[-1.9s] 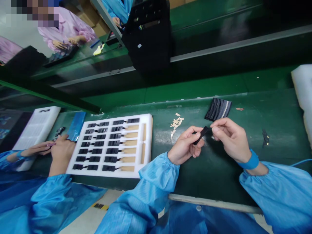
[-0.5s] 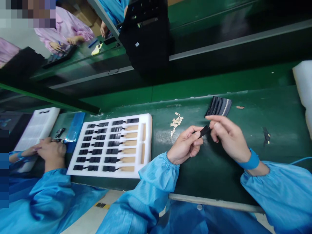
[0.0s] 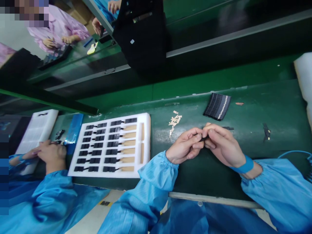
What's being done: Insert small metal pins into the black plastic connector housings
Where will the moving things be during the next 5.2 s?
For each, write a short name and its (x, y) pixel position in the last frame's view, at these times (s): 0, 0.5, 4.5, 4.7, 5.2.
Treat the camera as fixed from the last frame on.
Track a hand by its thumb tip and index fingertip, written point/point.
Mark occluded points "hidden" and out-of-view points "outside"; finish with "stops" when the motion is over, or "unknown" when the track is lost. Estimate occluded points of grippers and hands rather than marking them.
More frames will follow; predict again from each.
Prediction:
left hand: (203, 135)/(203, 137) (202, 133)/(209, 129) unknown
right hand: (209, 131)/(206, 138) (210, 128)/(199, 131) (196, 133)/(193, 134) (201, 128)/(199, 128) (217, 118)/(218, 116)

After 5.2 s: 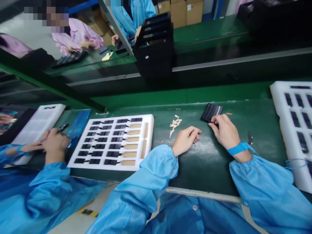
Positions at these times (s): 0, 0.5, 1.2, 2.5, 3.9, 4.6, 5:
black plastic connector housing: hidden (204, 123) (196, 130) (190, 126) (175, 118) (191, 124) (194, 127)
small black and gold flex strip: hidden hidden (218, 130) (193, 129) (194, 129) (192, 129) (193, 133)
left hand: (198, 130)/(201, 133) (194, 124)/(199, 130) (195, 128)/(192, 126) (194, 128)/(192, 131) (176, 122)/(178, 124) (193, 132)/(193, 132) (194, 135)/(196, 134)
right hand: (211, 124)/(212, 122) (208, 126)/(208, 126) (216, 131)/(219, 130) (197, 132)/(198, 130) (198, 132)/(198, 134) (199, 131)/(199, 132) (199, 133)/(198, 135)

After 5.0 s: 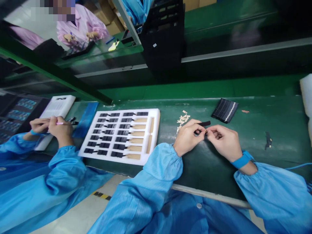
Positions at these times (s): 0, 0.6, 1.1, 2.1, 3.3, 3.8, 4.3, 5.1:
black plastic connector housing: (203, 124) (202, 123) (185, 111) (211, 128) (200, 120) (202, 122) (207, 125) (206, 125)
small black and gold flex strip: (206, 133) (205, 131) (206, 128) (214, 134) (207, 126) (205, 129) (213, 125) (212, 125)
left hand: (203, 132)/(206, 132) (203, 131)/(205, 131) (190, 117)/(190, 118) (211, 131)/(209, 133) (205, 128)/(203, 129) (203, 127)/(205, 128) (209, 129)/(208, 122) (207, 129)/(207, 122)
right hand: (209, 131)/(207, 132) (209, 130)/(207, 132) (209, 129)/(206, 128) (223, 119)/(223, 114) (212, 125)/(208, 124) (208, 129)/(210, 130) (210, 126)/(213, 128) (209, 128)/(212, 128)

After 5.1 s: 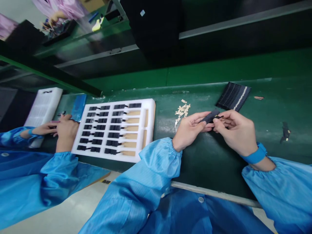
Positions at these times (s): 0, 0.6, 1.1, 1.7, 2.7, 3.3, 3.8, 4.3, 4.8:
black plastic connector housing: (210, 117) (210, 117) (210, 117) (211, 117) (210, 123) (213, 123) (210, 122) (212, 122) (211, 124)
left hand: (211, 122)/(211, 113) (211, 123)/(212, 114) (212, 123)/(211, 114) (214, 123)/(213, 115) (212, 126)/(209, 122) (210, 126)/(213, 121) (212, 123)/(211, 120) (212, 124)/(212, 119) (214, 124)/(215, 118)
right hand: (213, 121)/(217, 120) (213, 121)/(216, 120) (213, 121)/(217, 120) (214, 121)/(218, 121) (216, 121)/(216, 123) (217, 121)/(220, 124) (226, 116)/(227, 116) (217, 119)/(221, 122) (220, 121)/(219, 122)

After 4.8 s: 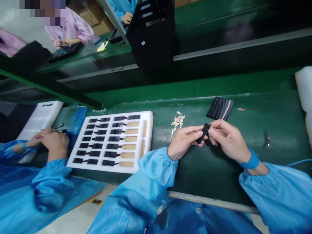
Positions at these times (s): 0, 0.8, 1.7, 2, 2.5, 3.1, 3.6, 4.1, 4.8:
black plastic connector housing: (203, 133) (203, 135) (203, 135) (205, 141) (205, 138) (206, 132) (203, 134) (218, 81) (218, 81)
left hand: (204, 133)/(206, 127) (205, 134)/(207, 129) (204, 135)/(207, 132) (206, 138)/(210, 137) (206, 136)/(209, 136) (204, 133)/(207, 128) (199, 126)/(201, 126) (197, 124)/(200, 126) (206, 133)/(203, 121)
right hand: (209, 131)/(209, 131) (212, 126)/(215, 128) (206, 133)/(203, 129) (213, 131)/(208, 137) (213, 128)/(206, 132) (207, 130)/(202, 127) (208, 127)/(213, 129) (221, 119)/(222, 117) (241, 121)/(239, 119)

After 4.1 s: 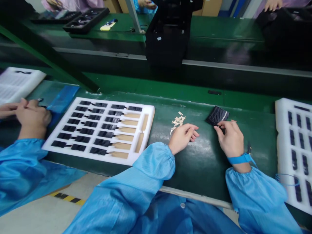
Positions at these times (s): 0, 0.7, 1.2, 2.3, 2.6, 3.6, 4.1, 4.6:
black plastic connector housing: hidden (199, 134) (201, 135) (197, 127) (195, 128) (196, 127) (182, 117) (197, 127)
small black and gold flex strip: (249, 146) (247, 144) (246, 143) (199, 134) (196, 134) (198, 131) (200, 129) (199, 133)
left hand: (195, 127)/(198, 129) (204, 136)/(201, 125) (202, 133)/(194, 129) (200, 131)/(197, 132) (197, 131)/(195, 132) (196, 131)/(198, 131) (183, 121)/(185, 124) (197, 133)/(198, 131)
right hand: (216, 127)/(217, 125) (233, 130)/(231, 129) (250, 145)/(250, 146) (201, 132)/(201, 135) (197, 135)/(197, 136) (200, 133)/(199, 133) (202, 132)/(202, 133) (201, 134)/(200, 136)

